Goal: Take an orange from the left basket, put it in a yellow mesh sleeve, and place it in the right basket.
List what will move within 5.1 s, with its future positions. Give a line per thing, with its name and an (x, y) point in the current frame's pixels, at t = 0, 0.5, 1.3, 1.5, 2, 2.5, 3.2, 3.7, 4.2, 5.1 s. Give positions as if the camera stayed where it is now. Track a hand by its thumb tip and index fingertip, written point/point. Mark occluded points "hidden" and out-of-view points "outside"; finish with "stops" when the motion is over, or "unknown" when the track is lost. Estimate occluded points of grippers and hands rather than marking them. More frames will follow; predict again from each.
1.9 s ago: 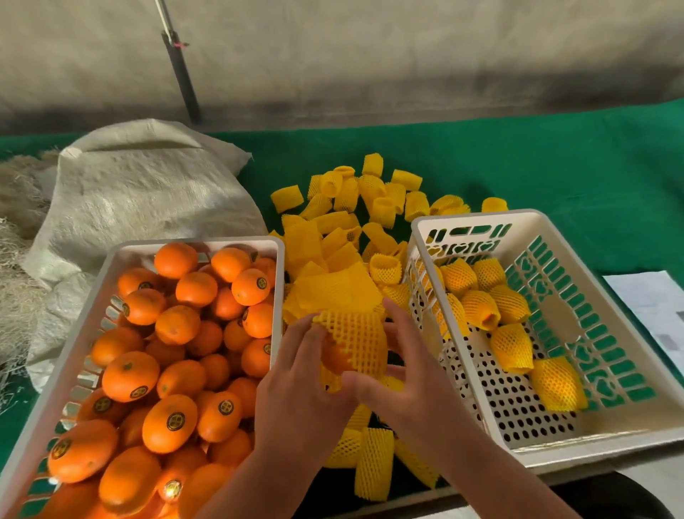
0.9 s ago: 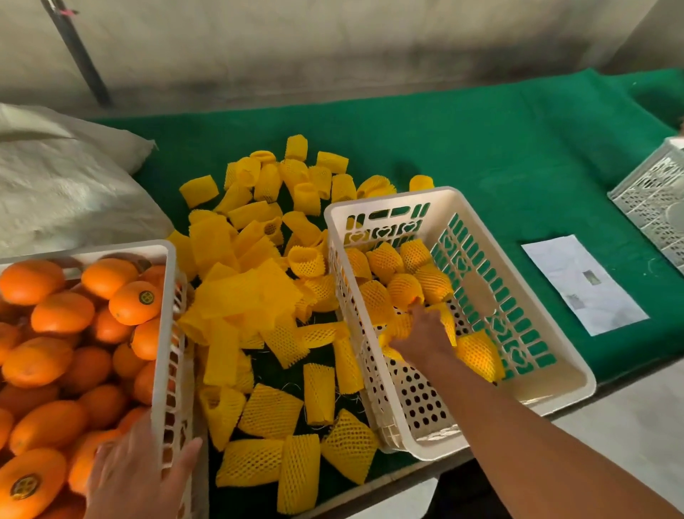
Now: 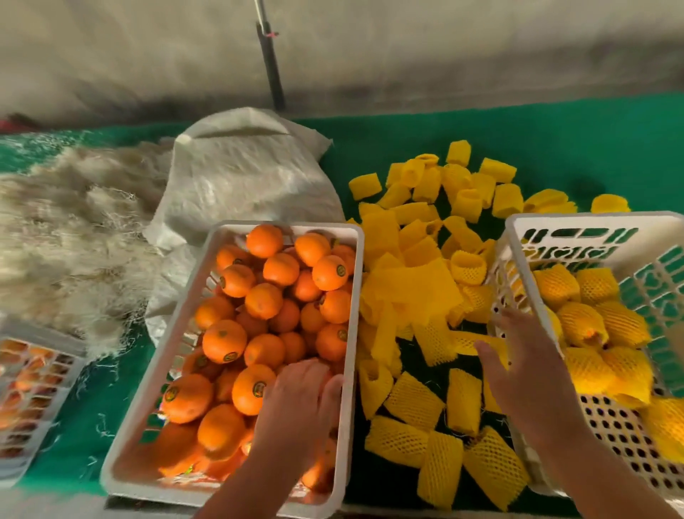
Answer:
orange with sticker: (254, 390) (251, 388) (297, 355) (307, 357) (419, 452) (426, 450) (424, 408) (447, 384) (490, 375) (548, 382)
yellow mesh sleeve: (386, 337) (381, 349) (397, 378) (395, 387) (432, 394) (441, 405) (439, 385) (457, 367) (482, 367) (542, 382)
left hand: (339, 376)/(337, 381) (301, 403)/(312, 376) (287, 341)/(296, 340) (305, 350)/(314, 332) (442, 440)/(445, 409) (458, 439)/(435, 406) (460, 420)/(427, 388) (453, 393)/(431, 356) (477, 410)/(448, 360) (391, 476)/(371, 425)
right hand: (478, 342)/(486, 316) (384, 398)/(369, 366) (410, 380)/(423, 371) (411, 386)/(412, 377) (445, 388)/(430, 383) (448, 426)/(433, 405) (436, 447)/(435, 393) (482, 453)/(470, 386) (495, 396)/(495, 340) (546, 398)/(529, 346)

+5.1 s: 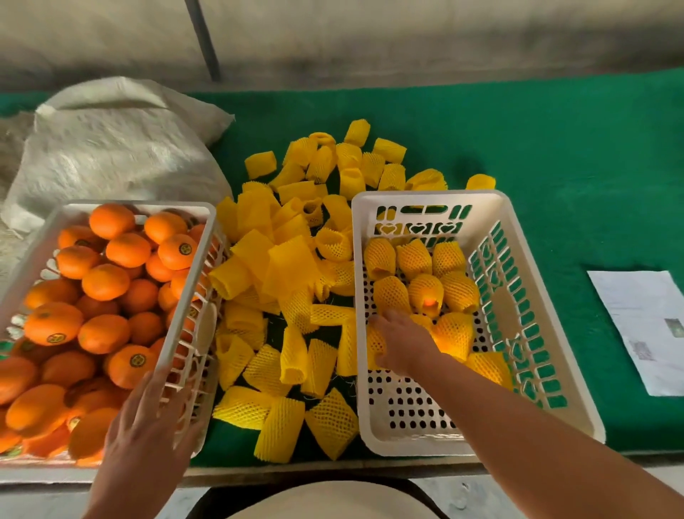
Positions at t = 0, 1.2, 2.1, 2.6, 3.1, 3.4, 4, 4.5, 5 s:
orange with sticker: (131, 366) (108, 354) (200, 403) (211, 392) (225, 351) (204, 342) (207, 334) (195, 340) (168, 326)
yellow mesh sleeve: (294, 355) (291, 347) (219, 351) (240, 365) (259, 366) (243, 358) (221, 313) (210, 324) (185, 317)
left hand: (202, 435)/(193, 392) (127, 369)/(102, 335) (199, 421)/(229, 354) (213, 391)/(233, 364) (235, 347)/(237, 328) (207, 329)/(216, 322) (229, 336)/(216, 309) (224, 348)/(213, 320) (205, 343)/(179, 297)
right hand: (376, 359)/(371, 314) (285, 379)/(295, 353) (238, 362)/(241, 357) (254, 362)/(258, 357) (272, 368)/(265, 347) (266, 359)/(248, 346) (235, 333)/(243, 294) (204, 364)/(215, 306) (171, 350)/(216, 282)

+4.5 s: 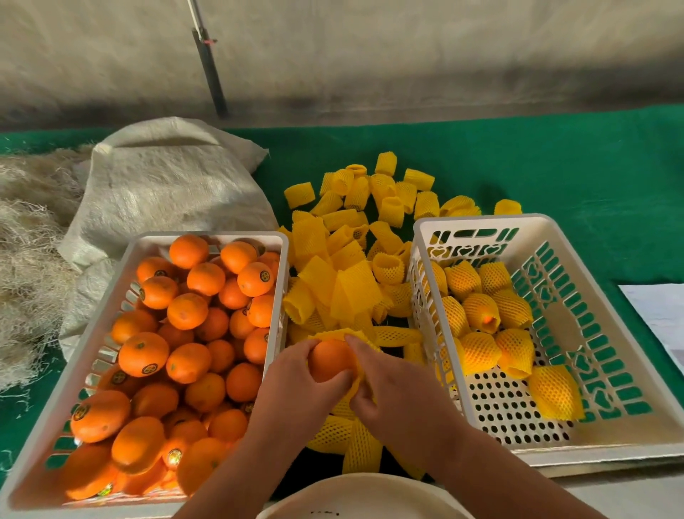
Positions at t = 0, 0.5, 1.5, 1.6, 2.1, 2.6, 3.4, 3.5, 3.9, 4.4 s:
orange with sticker: (332, 361) (318, 347) (358, 345) (356, 348) (479, 336) (525, 391) (512, 392) stops
yellow mesh sleeve: (347, 345) (335, 337) (356, 345) (356, 348) (479, 338) (525, 393) (512, 392) stops
orange with sticker: (143, 354) (143, 354) (143, 354) (143, 354) (143, 354) (143, 354) (143, 354) (143, 354) (142, 355) (223, 381)
orange with sticker: (188, 363) (188, 363) (188, 363) (188, 363) (188, 363) (188, 363) hidden hidden hidden (216, 350)
left hand: (356, 368)/(332, 341) (336, 364)/(303, 321) (351, 339)/(345, 333) (346, 329)/(351, 327) (320, 368)/(310, 336) (292, 407)/(286, 367) (214, 368)/(216, 352) (196, 371)/(204, 347) (208, 372)/(198, 335) (227, 382)/(226, 352)
right hand: (349, 383)/(342, 328) (332, 368)/(358, 304) (336, 372)/(364, 297) (329, 394)/(360, 299) (470, 326)/(487, 306) (500, 397)/(528, 357) (428, 352)/(431, 334) (401, 364)/(404, 345) (313, 390)/(307, 376) (296, 383)/(309, 355)

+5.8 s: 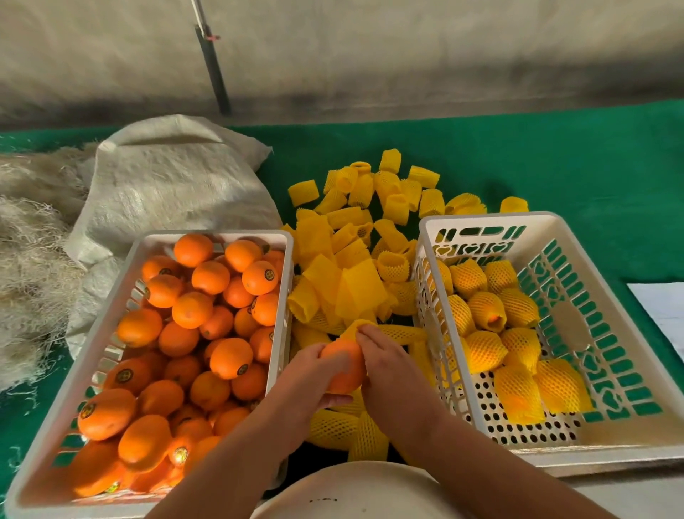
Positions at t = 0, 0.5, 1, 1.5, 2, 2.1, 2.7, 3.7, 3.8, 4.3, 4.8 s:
orange with sticker: (342, 366) (351, 362) (327, 337) (369, 333) (386, 335) (379, 340) (492, 342) (481, 387) (487, 391) hidden hidden
yellow mesh sleeve: (358, 334) (360, 328) (338, 325) (363, 329) (378, 335) (372, 341) (482, 346) (481, 387) (487, 392) hidden hidden
orange with sticker: (260, 277) (260, 277) (260, 277) (260, 277) (260, 277) (260, 277) (260, 277) (260, 277) (260, 277) (260, 277) (243, 307)
left hand: (354, 365)/(343, 349) (365, 369)/(352, 333) (348, 357)/(311, 311) (367, 383)/(338, 325) (368, 329)/(350, 315) (367, 324)/(378, 327) (330, 382)/(324, 352) (293, 378)/(293, 356) (279, 353)/(284, 344) (272, 293)/(257, 258) (264, 320)/(237, 287)
right hand: (363, 375)/(353, 324) (364, 382)/(354, 325) (360, 382)/(365, 340) (336, 349)/(388, 289) (350, 360)/(399, 282) (343, 369)/(388, 283) (473, 350)/(493, 318) (460, 389)/(480, 368) (468, 381)/(489, 366) (463, 367)/(465, 346) (352, 289)/(356, 261)

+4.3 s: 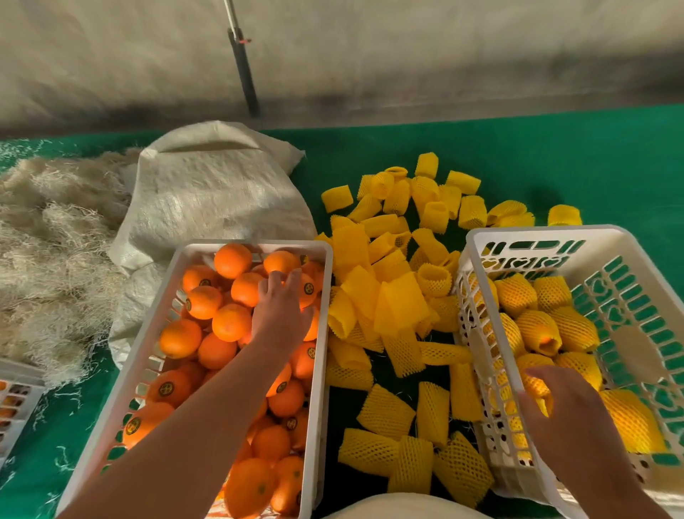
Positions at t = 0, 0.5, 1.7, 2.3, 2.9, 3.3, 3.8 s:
orange with sticker: (299, 290) (286, 324) (437, 398) (384, 383) (404, 372) (413, 369) (393, 353)
yellow mesh sleeve: (404, 302) (395, 302) (436, 341) (412, 365) (414, 340) (421, 339) (399, 341)
left hand: (312, 307)/(297, 270) (308, 340)/(280, 304) (453, 418)/(443, 358) (389, 374)/(376, 351) (434, 380)/(394, 339) (434, 387)/(399, 339) (425, 377)/(374, 323)
right hand: (523, 400)/(525, 377) (397, 307)/(400, 276) (445, 352)/(453, 340) (443, 386)/(418, 375) (411, 391)/(424, 329) (422, 393)/(427, 331) (441, 380)/(451, 328)

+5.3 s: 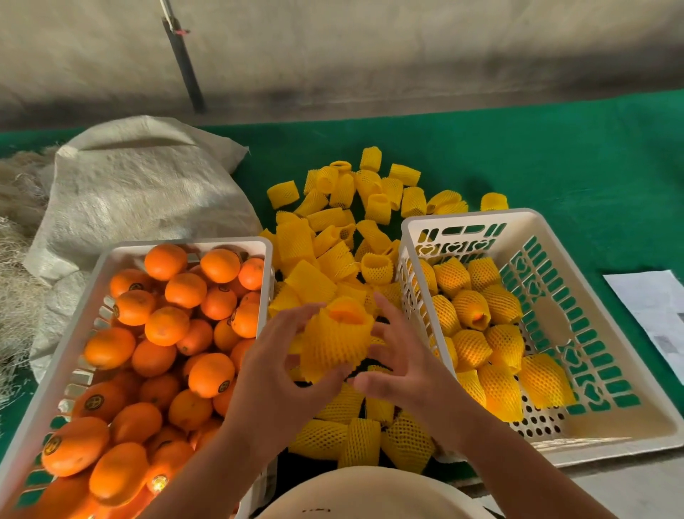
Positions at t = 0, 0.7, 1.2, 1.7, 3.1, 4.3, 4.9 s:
orange with sticker: (337, 337) (479, 318) (555, 414) (548, 417) (537, 420) stops
yellow mesh sleeve: (336, 340) (479, 318) (555, 417) (548, 419) (537, 420) stops
yellow mesh sleeve: hidden (342, 352) (342, 352) (342, 352) (326, 376) (345, 344) (349, 347)
left hand: (351, 367)/(324, 301) (300, 393)/(295, 347) (288, 420)/(283, 384) (292, 418)/(293, 395) (324, 392)/(335, 357) (321, 378)/(328, 341) (229, 376)/(214, 338)
right hand: (348, 391)/(377, 288) (478, 317)/(477, 301) (534, 409)/(551, 397) (516, 379)/(539, 372) (329, 394)/(326, 381) (364, 355)/(346, 323) (353, 364)/(340, 323)

